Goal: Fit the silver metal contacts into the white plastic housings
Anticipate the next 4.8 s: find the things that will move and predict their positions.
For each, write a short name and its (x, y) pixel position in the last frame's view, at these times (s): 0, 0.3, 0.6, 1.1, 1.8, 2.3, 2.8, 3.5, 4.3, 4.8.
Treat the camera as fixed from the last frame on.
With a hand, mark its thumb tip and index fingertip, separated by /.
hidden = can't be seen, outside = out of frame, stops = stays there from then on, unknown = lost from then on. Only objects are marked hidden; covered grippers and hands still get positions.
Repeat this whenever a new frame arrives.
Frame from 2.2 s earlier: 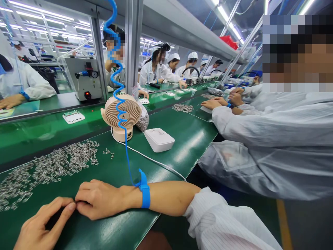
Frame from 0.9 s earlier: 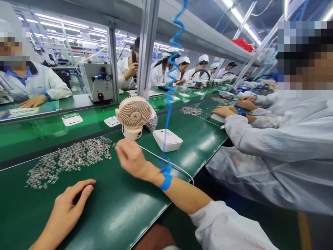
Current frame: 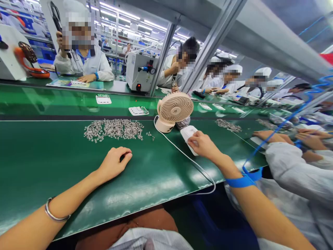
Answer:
white plastic housing: (190, 137) (153, 153) (142, 155) (143, 160) (117, 153) (118, 155) (117, 153) (115, 153) (108, 155) (54, 149)
white plastic housing: hidden hidden hidden hidden (185, 140) (185, 140) (185, 140) (185, 140) (185, 140) (200, 143)
silver metal contact: hidden hidden hidden (144, 136) (133, 148) (131, 152) (131, 151) (129, 152) hidden hidden
left hand: (131, 154)/(132, 156) (133, 154)/(131, 145) (135, 160)/(133, 148) (153, 190)/(139, 180) (134, 167)/(130, 158) (138, 170)/(134, 162) (137, 170)/(134, 161) (138, 170)/(134, 160) (130, 166)/(131, 156) (96, 147)/(96, 137)
right hand: (188, 143)/(186, 144) (157, 166)/(154, 169) (140, 146)/(139, 150) (146, 137)/(145, 141) (136, 148)/(134, 152) (135, 151)/(133, 155) (134, 150)/(131, 153) (137, 155)/(129, 155) (136, 145)/(135, 140) (195, 146)/(201, 139)

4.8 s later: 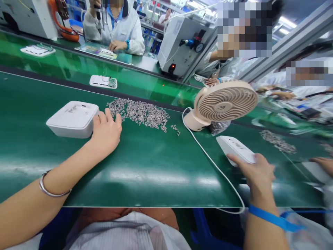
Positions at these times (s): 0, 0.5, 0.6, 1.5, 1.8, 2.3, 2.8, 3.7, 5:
white plastic housing: (73, 119) (66, 121) (66, 121) hidden hidden hidden hidden hidden hidden
white plastic housing: (237, 151) (175, 156) (170, 155) (157, 150) (159, 151) (160, 153) (140, 148) (138, 148) (137, 147)
silver metal contact: hidden hidden hidden hidden (170, 128) (161, 134) (169, 133) (151, 143) (151, 143)
left hand: (115, 126)/(116, 114) (155, 176)/(164, 144) (155, 180)/(165, 149) (151, 171)/(160, 151) (154, 175)/(163, 158) (158, 166)/(160, 155) (161, 176)/(159, 165) (152, 167)/(153, 155) (151, 165)/(151, 154)
right hand: (227, 152)/(239, 147) (188, 171)/(197, 150) (186, 161)/(190, 145) (181, 125)/(178, 121) (171, 129)/(169, 130) (166, 137)/(161, 141) (171, 135)/(170, 138) (154, 142)/(152, 146) (157, 142)/(155, 140)

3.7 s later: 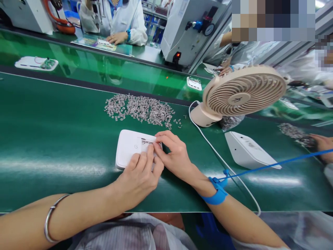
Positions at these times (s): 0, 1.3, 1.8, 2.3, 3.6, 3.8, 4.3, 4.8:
white plastic housing: (138, 150) (137, 149) (56, 137) (61, 138) hidden hidden hidden hidden
white plastic housing: (249, 151) (249, 151) (249, 151) hidden (156, 164) (146, 140) (150, 149) (145, 147)
silver metal contact: hidden hidden hidden hidden (182, 122) (179, 124) (169, 135) (157, 141)
left hand: (155, 169)/(156, 156) (154, 167)/(154, 155) (105, 122)/(102, 119) (143, 145)/(145, 132) (148, 148)/(146, 140) (142, 139)/(130, 141) (156, 171)/(144, 147) (162, 176)/(159, 155)
right hand: (156, 142)/(155, 146) (160, 142)/(158, 140) (240, 123)/(256, 121) unknown

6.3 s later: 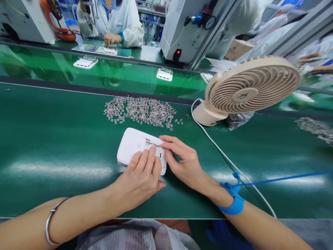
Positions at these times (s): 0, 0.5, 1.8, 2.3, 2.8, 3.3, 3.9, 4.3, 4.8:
white plastic housing: (141, 149) (139, 149) (47, 127) (47, 127) (47, 127) hidden hidden hidden hidden
tangled clump of silver metal contacts: hidden hidden hidden hidden (163, 131) (158, 134) (156, 136) (156, 135) (159, 132)
left hand: (163, 178)/(158, 157) (163, 178)/(158, 155) (135, 148)/(135, 133) (136, 148)/(134, 133) (146, 147)/(147, 135) (153, 134)/(156, 136) (153, 135)/(155, 136) (156, 137)/(157, 131) (151, 133)/(153, 135)
right hand: (167, 149)/(157, 148) (164, 154)/(152, 148) (181, 125)/(174, 119) (170, 127)/(166, 125) (166, 134)/(159, 129) (162, 136)/(158, 138) (157, 139)/(155, 139) (159, 137)/(157, 142) (164, 132)/(163, 138)

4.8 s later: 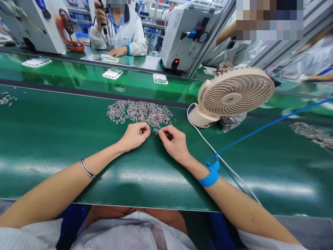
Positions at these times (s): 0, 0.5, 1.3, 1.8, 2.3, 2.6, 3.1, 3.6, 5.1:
tangled clump of silver metal contacts: (156, 131) (152, 131) (153, 135) (154, 135) (159, 140) (154, 137) (159, 137) (159, 143) (153, 148)
left hand: (149, 132)/(151, 134) (148, 131)/(151, 133) (147, 134)/(153, 133) (152, 136)/(155, 136) (155, 141)/(153, 146) (151, 138)/(156, 142) (159, 138)/(156, 143) (156, 143)/(157, 147) (148, 147)/(151, 151)
right hand: (161, 131)/(159, 136) (160, 131)/(159, 134) (157, 136)/(155, 139) (153, 135)/(151, 136) (155, 142)/(159, 144) (158, 141)/(154, 144) (164, 139)/(157, 138) (159, 140)/(159, 141) (159, 149)/(153, 155)

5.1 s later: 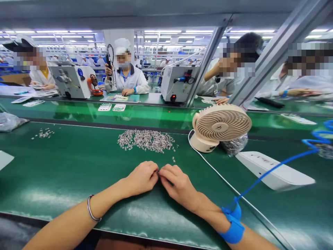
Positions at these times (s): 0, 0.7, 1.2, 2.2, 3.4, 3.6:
right hand: (164, 173)/(159, 179) (165, 171)/(159, 172) (163, 168)/(162, 166) (164, 165)/(165, 162) (164, 170)/(162, 176) (161, 172)/(159, 167)

